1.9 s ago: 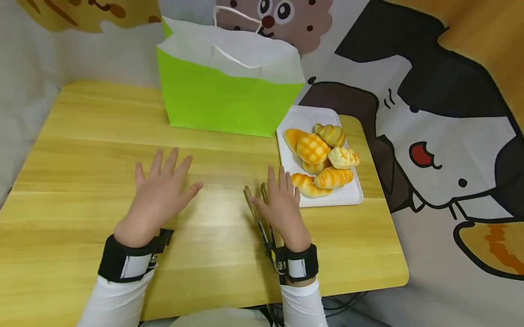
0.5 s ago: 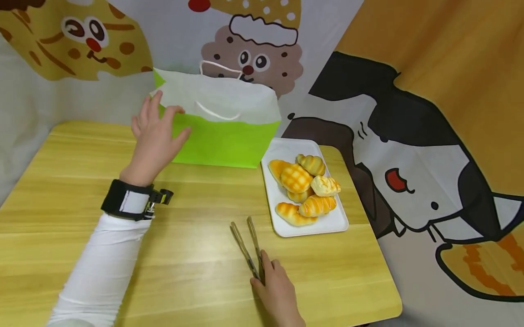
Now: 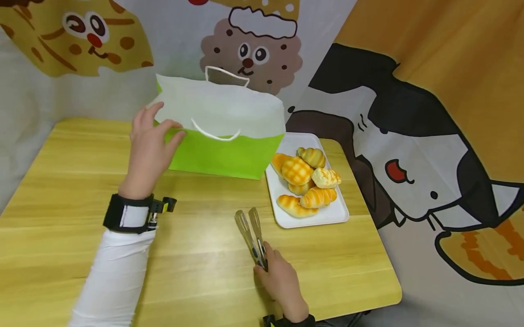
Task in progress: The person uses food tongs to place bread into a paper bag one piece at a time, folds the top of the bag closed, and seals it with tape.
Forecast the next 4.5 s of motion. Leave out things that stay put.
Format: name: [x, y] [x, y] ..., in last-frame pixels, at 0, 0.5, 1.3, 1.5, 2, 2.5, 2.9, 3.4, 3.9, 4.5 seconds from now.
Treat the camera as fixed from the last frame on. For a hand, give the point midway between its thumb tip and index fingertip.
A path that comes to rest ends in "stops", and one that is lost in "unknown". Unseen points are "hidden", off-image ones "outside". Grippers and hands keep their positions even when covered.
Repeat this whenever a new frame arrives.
green paper bag: [219, 127] [214, 137] [202, 152] [200, 150] [202, 151] [202, 154] [203, 153] [209, 149] [210, 145] [203, 147]
metal food tongs: [255, 242] [264, 237] [282, 222] [302, 215] [348, 218] [351, 204] [347, 202] [345, 200] [349, 195] [359, 186]
pale bread with orange topping: [326, 178] [326, 178] [326, 178] [326, 178] [326, 178] [326, 178] [326, 178] [327, 172] [329, 168] [336, 155]
left hand: [183, 132] [173, 148] [170, 167] [172, 168] [173, 173] [173, 178] [174, 178] [182, 173] [182, 166] [169, 167]
right hand: [262, 256] [273, 250] [288, 241] [306, 235] [349, 227] [355, 212] [353, 209] [348, 206] [352, 202] [361, 194]

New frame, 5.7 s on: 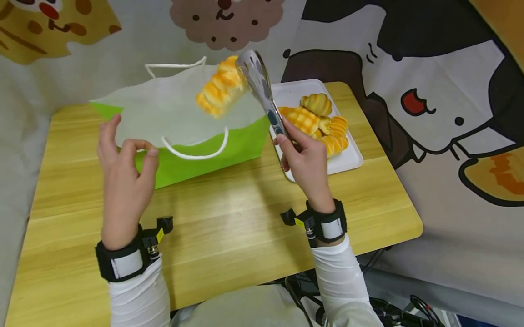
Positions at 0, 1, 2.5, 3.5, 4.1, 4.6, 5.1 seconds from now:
metal food tongs: [267, 102] [257, 118] [290, 94] [370, 154] [358, 168] [352, 169] [350, 167]
pale bread with orange topping: [222, 87] [223, 127] hidden hidden [224, 138] stops
right hand: [282, 126] [279, 136] [308, 123] [376, 167] [364, 178] [359, 177] [358, 178]

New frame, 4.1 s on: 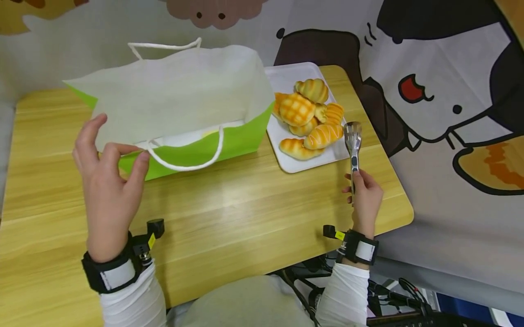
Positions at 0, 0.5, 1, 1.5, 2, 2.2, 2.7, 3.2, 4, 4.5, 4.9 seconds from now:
metal food tongs: [354, 159] [348, 160] [346, 158] [337, 157] [337, 158] [339, 157] [349, 152] [362, 143] [324, 104] [264, 99] [246, 106]
orange striped croissant: [323, 136] [323, 136] [323, 136] [314, 138] [314, 137] [316, 137] [326, 129] [336, 116] [283, 74] [224, 86] [214, 99]
left hand: [140, 153] [141, 155] [141, 156] [143, 157] [143, 155] [143, 155] [142, 156] [143, 157] [143, 160] [148, 163] [149, 167]
right hand: [360, 169] [355, 169] [353, 169] [346, 168] [345, 168] [347, 167] [357, 164] [368, 157] [338, 132] [288, 133] [274, 135]

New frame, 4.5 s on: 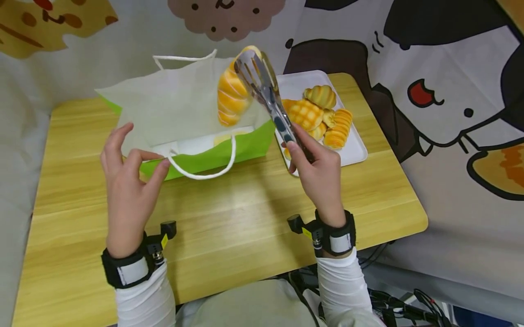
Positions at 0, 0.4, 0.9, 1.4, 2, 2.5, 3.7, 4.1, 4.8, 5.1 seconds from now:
metal food tongs: [270, 102] [254, 109] [249, 113] [251, 113] [259, 110] [298, 95] [348, 139] [346, 135] [343, 132] [340, 130]
orange striped croissant: [234, 91] [225, 104] [224, 110] [220, 126] stops
right hand: [293, 133] [280, 135] [277, 137] [279, 136] [284, 137] [318, 129] [357, 151] [353, 145] [351, 140] [347, 138]

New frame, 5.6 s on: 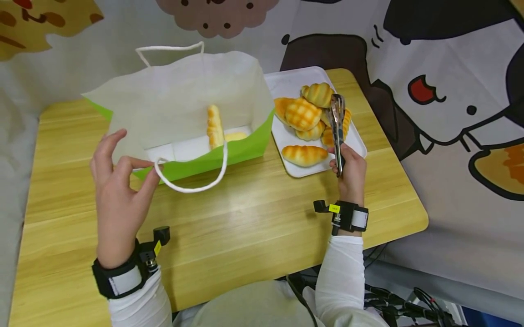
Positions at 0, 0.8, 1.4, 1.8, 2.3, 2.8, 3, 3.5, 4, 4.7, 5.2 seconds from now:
metal food tongs: [338, 133] [346, 134] [351, 116] [327, 110] [286, 114] [257, 116] [252, 116] [250, 115] [254, 116] [292, 101] [327, 114]
plump brownish croissant: [318, 94] [328, 90] [321, 56] [278, 52] [234, 75] [212, 91] [210, 94] [193, 139] stops
right hand: [343, 143] [352, 146] [359, 140] [340, 139] [309, 139] [282, 141] [279, 140] [278, 140] [280, 140] [314, 133] [341, 139]

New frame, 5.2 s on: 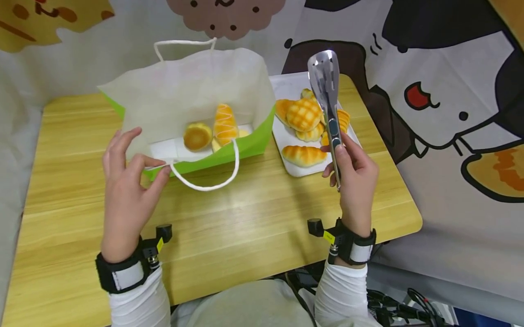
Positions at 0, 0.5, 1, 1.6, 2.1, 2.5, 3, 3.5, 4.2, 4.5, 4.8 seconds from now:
metal food tongs: [330, 114] [340, 144] [346, 167] [344, 178] [335, 177] [333, 177] [335, 180] [343, 180] [366, 167] [371, 155] [377, 130]
tapered golden bread roll: [305, 155] [305, 155] [305, 155] [305, 155] [305, 155] [305, 155] [304, 151] [310, 145] [328, 123] [330, 109] [325, 80]
right hand: [342, 138] [350, 160] [356, 180] [354, 191] [344, 189] [341, 189] [343, 190] [352, 190] [373, 182] [379, 172] [384, 156]

